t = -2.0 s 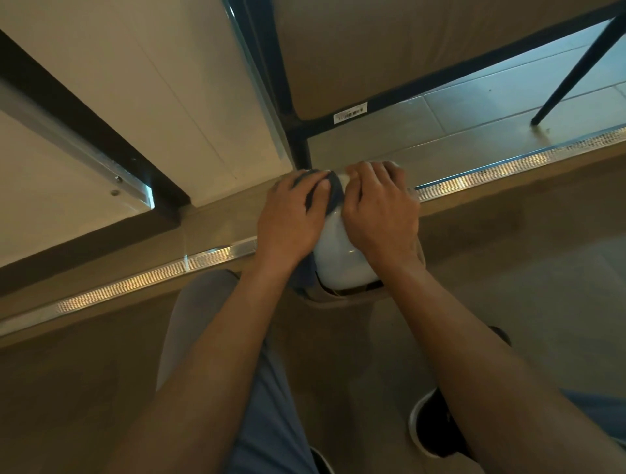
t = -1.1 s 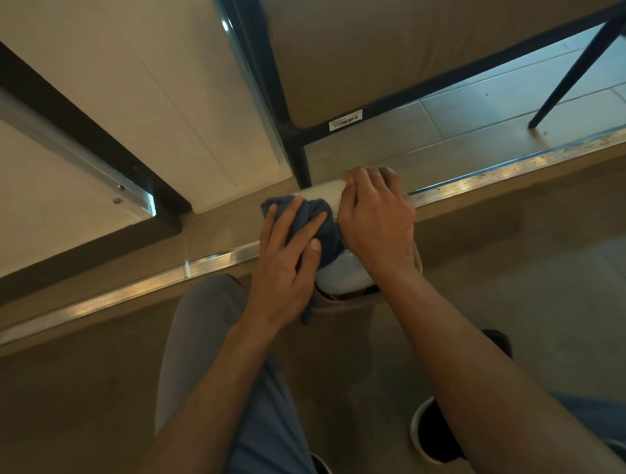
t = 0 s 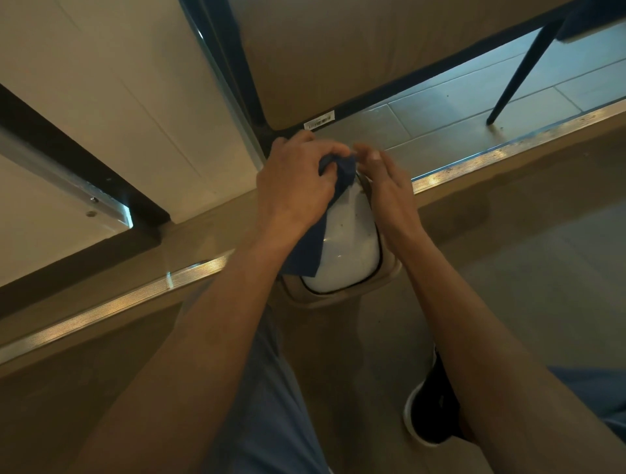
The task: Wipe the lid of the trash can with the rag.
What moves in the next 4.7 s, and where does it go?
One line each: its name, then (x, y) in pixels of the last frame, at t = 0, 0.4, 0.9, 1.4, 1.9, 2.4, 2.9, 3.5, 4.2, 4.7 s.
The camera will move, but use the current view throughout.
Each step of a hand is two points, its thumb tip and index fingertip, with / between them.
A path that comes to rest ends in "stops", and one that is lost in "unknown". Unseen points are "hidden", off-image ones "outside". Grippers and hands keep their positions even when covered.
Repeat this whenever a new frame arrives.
blue cloth rag: (319, 215) (328, 217) (313, 219) (303, 211) (315, 177) (321, 177) (330, 190) (355, 221) (329, 176) (352, 215)
left hand: (332, 157)/(350, 144) (352, 163)/(346, 118) (270, 197)/(283, 186) (272, 204)/(281, 194) (281, 202)/(280, 188) (301, 196)/(291, 182) (296, 198)/(293, 184) (293, 197)/(292, 182) (297, 192)/(295, 174) (300, 189)/(307, 174)
right hand: (375, 156)/(355, 151) (384, 156)/(377, 137) (311, 185)/(329, 163) (306, 185)/(312, 170) (322, 159)/(336, 164) (326, 159)/(332, 171) (333, 177)/(358, 164) (355, 220)/(387, 193) (331, 158)/(338, 161) (358, 215)/(385, 195)

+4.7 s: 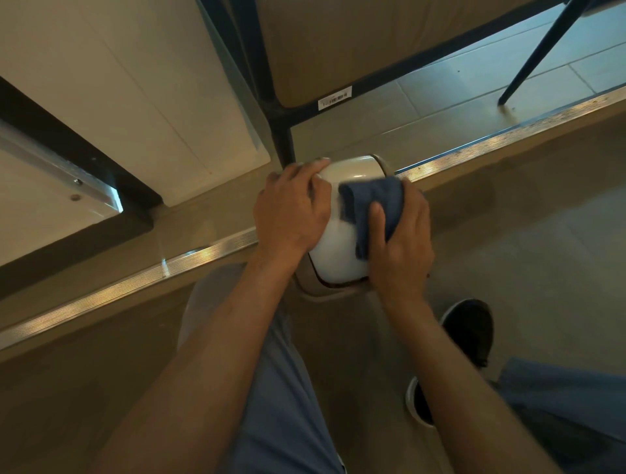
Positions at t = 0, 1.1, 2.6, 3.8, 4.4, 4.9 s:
blue cloth rag: (370, 205) (358, 165) (355, 157) (342, 156) (357, 158) (385, 190)
right hand: (378, 206)/(406, 184) (371, 154)/(388, 150) (369, 142)/(366, 149) (347, 144)/(373, 142) (368, 144)/(376, 157) (399, 181)/(397, 190)

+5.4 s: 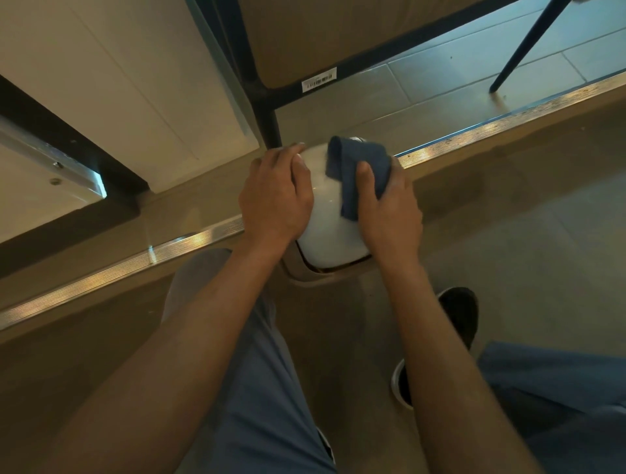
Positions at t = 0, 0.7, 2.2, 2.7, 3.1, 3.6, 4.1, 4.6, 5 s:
blue cloth rag: (356, 170) (366, 185) (393, 174) (400, 193) (407, 227) (403, 250) (392, 265) (335, 278) (351, 271)
right hand: (363, 166)/(385, 159) (376, 181)/(385, 180) (377, 163)/(376, 176) (393, 181)/(384, 189) (405, 209)/(393, 211) (410, 230)/(399, 229) (400, 250)/(395, 244) (350, 266)/(362, 264) (357, 260)/(373, 266)

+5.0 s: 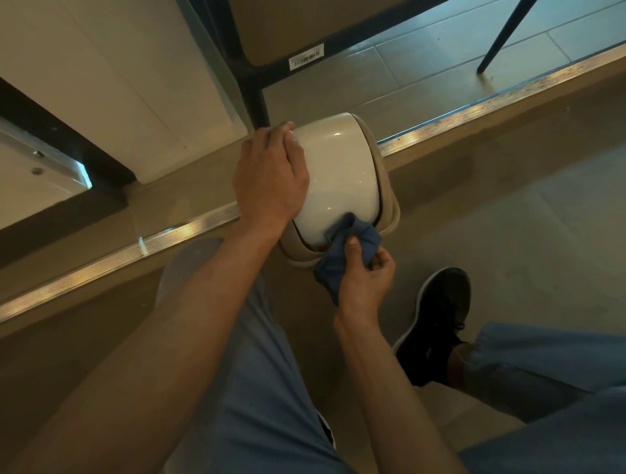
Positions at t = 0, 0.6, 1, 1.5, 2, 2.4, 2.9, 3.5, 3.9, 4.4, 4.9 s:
blue cloth rag: (344, 252) (351, 250) (358, 259) (356, 205) (241, 198) (258, 215) (289, 265) (291, 251) (256, 219) (262, 227) (257, 205)
left hand: (285, 136)/(287, 126) (287, 136)/(288, 126) (287, 136)/(290, 125) (302, 162)/(313, 144) (239, 192)/(229, 171) (267, 225)/(245, 205) (297, 276)/(286, 256) (300, 251)/(281, 233) (257, 221)/(234, 205) (262, 226)/(247, 217) (250, 194)/(249, 192)
right hand: (350, 240)/(366, 246) (361, 233)/(373, 241) (375, 243)/(391, 249) (372, 181)/(391, 168) (270, 125)/(268, 124) (260, 150)/(267, 147) (263, 134)/(279, 144) stops

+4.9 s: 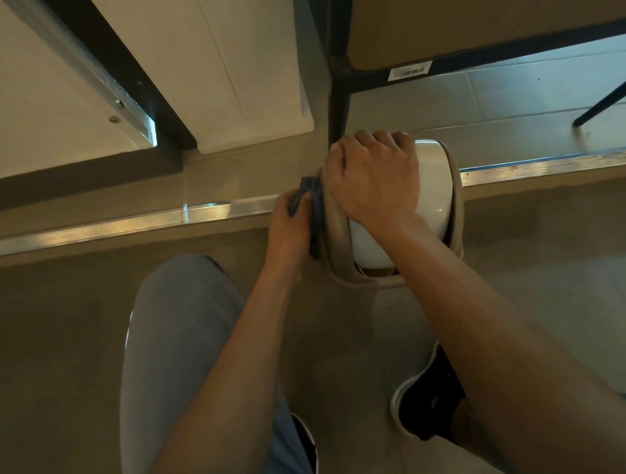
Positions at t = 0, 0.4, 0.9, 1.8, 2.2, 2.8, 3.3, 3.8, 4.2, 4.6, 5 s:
blue cloth rag: (310, 207) (316, 243) (316, 238) (350, 234) (352, 235) (341, 233) (337, 212) (343, 224) (332, 156) (336, 150) (333, 155)
left hand: (307, 195)/(305, 192) (312, 244)/(311, 234) (313, 239)/(315, 230) (336, 234)/(330, 208) (358, 240)/(336, 210) (345, 242)/(324, 215) (332, 220)/(323, 204) (350, 229)/(326, 204) (331, 162)/(327, 158) (336, 148)/(327, 144) (331, 151)/(328, 151)
right hand: (346, 141)/(353, 158) (347, 144)/(352, 160) (346, 146)/(351, 160) (352, 139)/(348, 149) (376, 154)/(354, 136) (356, 151)/(355, 150) (366, 146)/(366, 152) stops

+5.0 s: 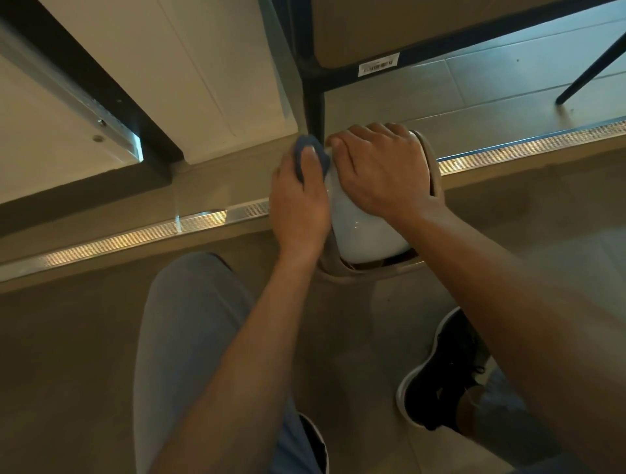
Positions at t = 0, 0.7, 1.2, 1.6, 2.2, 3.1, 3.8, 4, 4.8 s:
blue cloth rag: (310, 154) (322, 217) (335, 256) (338, 257) (327, 237) (311, 206) (303, 190) (304, 195) (304, 165)
left hand: (306, 150)/(307, 151) (324, 225)/(306, 202) (352, 262)/(322, 232) (348, 264)/(317, 235) (318, 242)/(299, 219) (305, 214)/(296, 197) (289, 191)/(292, 181) (297, 201)/(295, 189) (295, 173)/(306, 167)

